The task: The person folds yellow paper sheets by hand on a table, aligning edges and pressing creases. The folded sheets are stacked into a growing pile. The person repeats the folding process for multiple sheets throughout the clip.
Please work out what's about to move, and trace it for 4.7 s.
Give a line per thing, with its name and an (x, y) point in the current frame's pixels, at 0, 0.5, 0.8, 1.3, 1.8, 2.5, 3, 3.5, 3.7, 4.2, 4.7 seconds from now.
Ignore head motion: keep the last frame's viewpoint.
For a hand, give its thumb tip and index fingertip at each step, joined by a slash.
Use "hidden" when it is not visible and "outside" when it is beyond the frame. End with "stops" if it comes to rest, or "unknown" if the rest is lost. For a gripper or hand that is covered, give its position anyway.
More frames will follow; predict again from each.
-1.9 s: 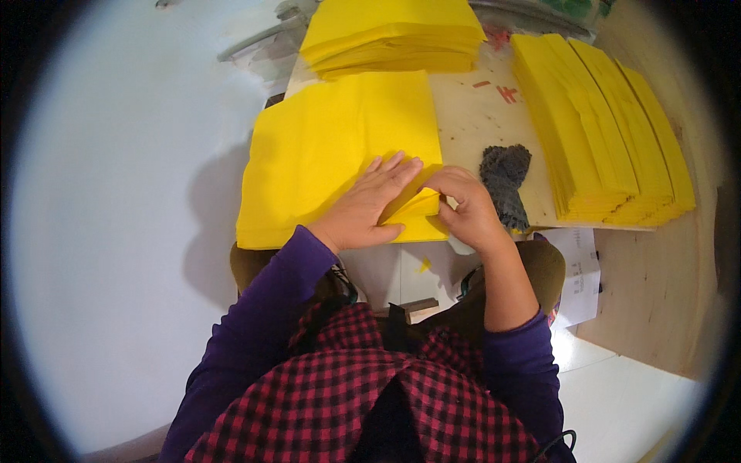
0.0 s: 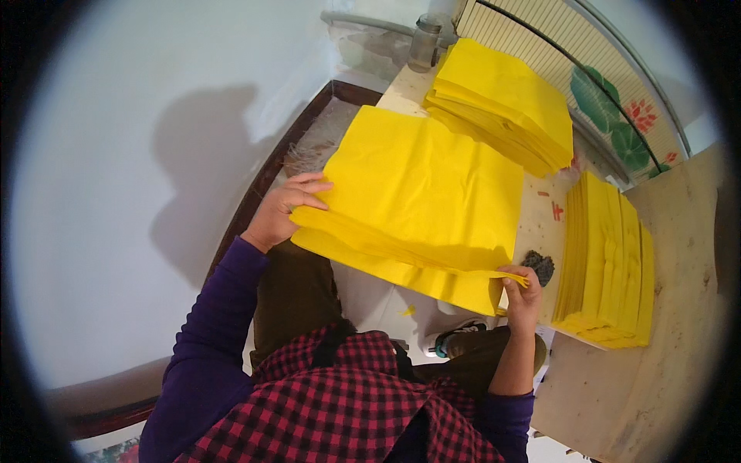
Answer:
left hand: (314, 214)/(326, 202) (323, 196)/(331, 193) (319, 190)/(325, 195) (322, 186)/(324, 195) (319, 179)/(311, 190) (325, 181)/(314, 188) (323, 182)/(312, 189) (328, 181)/(312, 186) (327, 179)/(312, 183) (328, 182)/(316, 185) (486, 258)/(496, 227)
right hand: (504, 277)/(507, 273) (515, 269)/(516, 264) (527, 261)/(523, 255) (517, 250)/(515, 247) (514, 249)/(512, 250) (509, 251)/(519, 245) (506, 251)/(515, 245) (405, 239)/(435, 195) (360, 225)/(387, 187) unknown

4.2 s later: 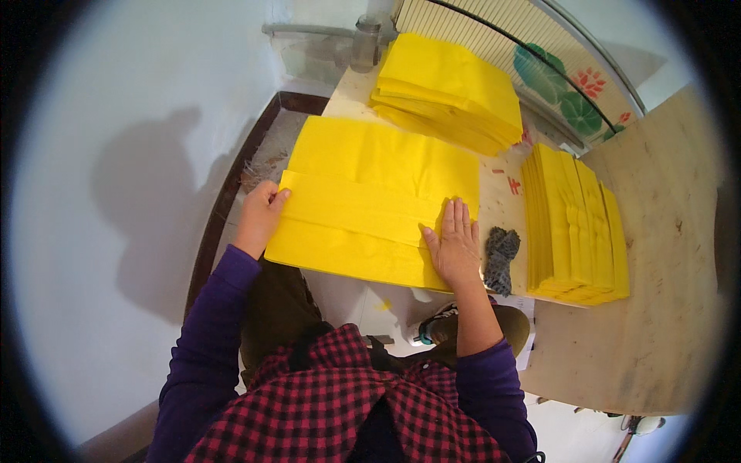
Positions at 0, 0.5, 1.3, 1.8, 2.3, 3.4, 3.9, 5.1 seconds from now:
left hand: (286, 193)/(275, 198) (450, 241)/(454, 210) (284, 190)/(271, 164) (386, 216)/(381, 182) unknown

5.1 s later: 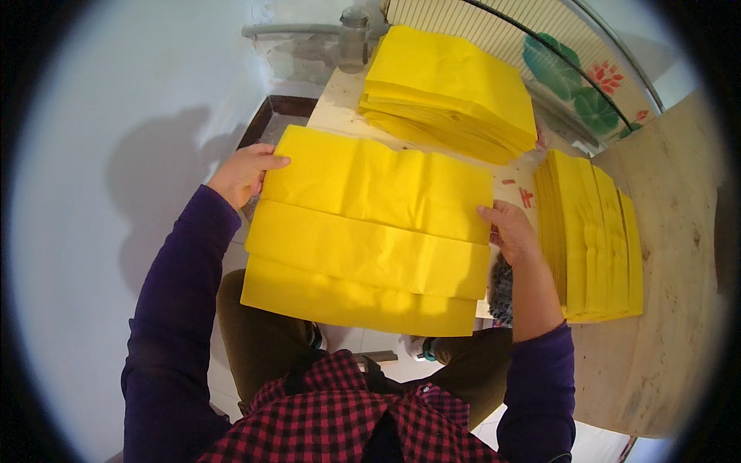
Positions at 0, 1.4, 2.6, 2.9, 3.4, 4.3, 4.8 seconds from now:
left hand: (289, 156)/(288, 153) (282, 157)/(280, 155) (271, 199)/(272, 195) (266, 196)/(269, 194) (353, 225)/(365, 190) (394, 259)/(407, 217) (391, 256)/(399, 210)
right hand: (480, 206)/(475, 206) (487, 200)/(485, 192) (477, 245)/(482, 239) (476, 250)/(479, 242) (473, 248)/(474, 242) stops

